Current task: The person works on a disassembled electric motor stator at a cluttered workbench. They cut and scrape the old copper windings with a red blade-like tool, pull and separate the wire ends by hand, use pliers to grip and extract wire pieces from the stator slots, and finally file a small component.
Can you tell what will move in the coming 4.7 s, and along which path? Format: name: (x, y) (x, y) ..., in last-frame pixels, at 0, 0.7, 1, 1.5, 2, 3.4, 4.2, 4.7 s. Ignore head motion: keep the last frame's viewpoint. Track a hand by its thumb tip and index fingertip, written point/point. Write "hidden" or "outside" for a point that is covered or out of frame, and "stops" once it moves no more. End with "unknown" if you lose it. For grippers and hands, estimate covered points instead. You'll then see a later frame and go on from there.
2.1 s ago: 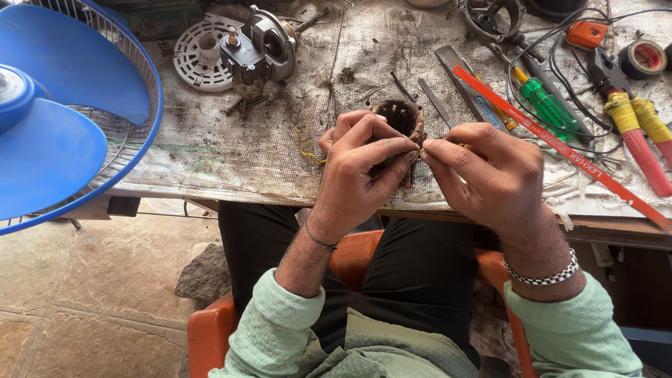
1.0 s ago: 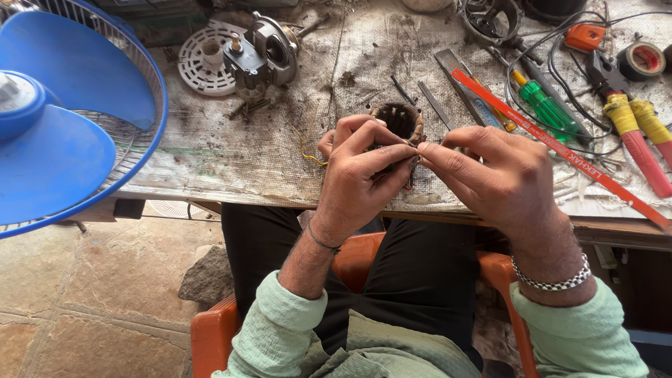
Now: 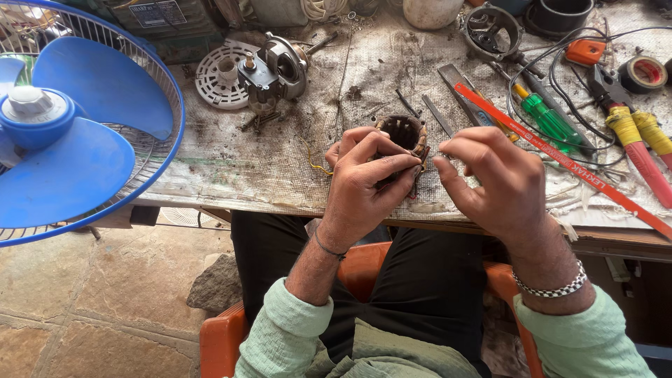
right hand: (434, 159)/(448, 148) (423, 169)/(428, 153) (427, 166)/(430, 153) (443, 156)/(438, 153) (433, 173)/(427, 160) (422, 171)/(423, 155) (431, 165)/(422, 156) (429, 167)/(424, 157)

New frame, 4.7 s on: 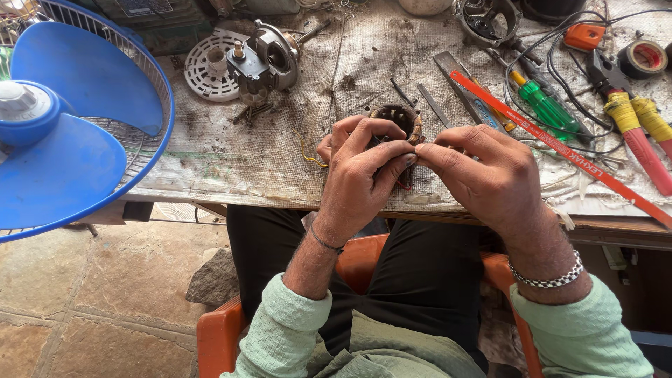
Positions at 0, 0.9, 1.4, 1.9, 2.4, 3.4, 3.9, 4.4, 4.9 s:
right hand: (426, 158)/(420, 147) (451, 143)/(439, 134) (424, 157)/(423, 150) (423, 158)/(426, 149) (420, 156)/(423, 145) (427, 157)/(416, 148) (419, 159)/(421, 148) (437, 152)/(423, 138) (429, 158)/(423, 151)

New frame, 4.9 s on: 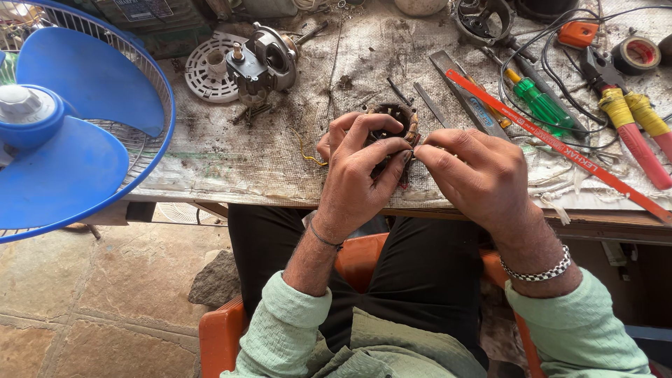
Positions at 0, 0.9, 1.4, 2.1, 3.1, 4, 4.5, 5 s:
right hand: (427, 156)/(420, 149) (419, 151)/(420, 141) (414, 156)/(411, 134) (416, 152)/(420, 145) (419, 154)/(417, 146) (419, 153)/(416, 157) (437, 143)/(426, 138) (418, 154)/(417, 145)

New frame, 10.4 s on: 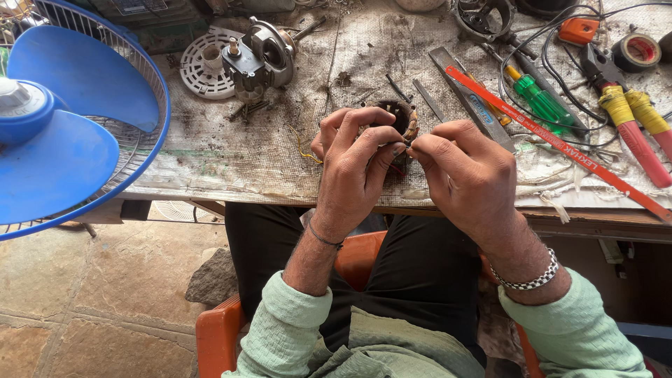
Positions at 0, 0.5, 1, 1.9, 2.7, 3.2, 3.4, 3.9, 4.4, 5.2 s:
blue lead wire: hidden hidden hidden hidden hidden (411, 178) (424, 174) (434, 177) (414, 181) (419, 183)
left hand: (403, 149)/(399, 140) (402, 147)/(399, 139) (403, 147)/(400, 138) (404, 153)/(399, 141) (395, 146)/(391, 135) (375, 140)/(381, 124) (405, 156)/(397, 135) (415, 150)/(400, 137) (407, 148)/(400, 141) (272, 143)/(266, 106)
right hand: (413, 149)/(418, 141) (417, 151)/(417, 139) (414, 151)/(418, 143) (401, 151)/(407, 134) (416, 148)/(420, 128) (412, 152)/(413, 142) (423, 143)/(423, 135) (426, 145)/(431, 132) (435, 145)/(432, 131) (430, 143)/(427, 122)

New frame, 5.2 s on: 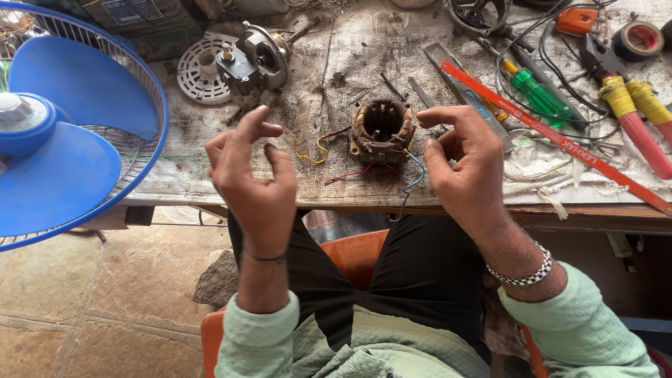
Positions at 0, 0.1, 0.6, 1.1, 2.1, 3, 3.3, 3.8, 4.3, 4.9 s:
thin black insulation sleeve: (392, 86) (392, 86) (392, 86) (392, 86) (387, 99) (426, 144) (431, 167) (424, 165) (385, 136) (378, 105)
pliers with red and yellow handles: (627, 96) (627, 96) (627, 96) (627, 96) (627, 96) (627, 96) (627, 96) (627, 96) (625, 102) outside
left hand: (271, 145)/(263, 109) (263, 149)/(257, 112) (329, 170)/(322, 121) (294, 153)/(292, 110) (368, 92)/(378, 89) (397, 156)/(407, 134) (411, 179)/(418, 163) (408, 177)/(415, 166) (372, 155)/(374, 145) (372, 116)/(376, 108)
right hand: (429, 141)/(425, 119) (432, 139)/(429, 119) (463, 134)/(471, 117) (512, 126)/(527, 119) (443, 141)/(450, 128) (439, 161)/(442, 143) (448, 174)/(455, 159) (426, 180)/(433, 159) (618, 121)/(662, 103) (663, 104)/(645, 106)

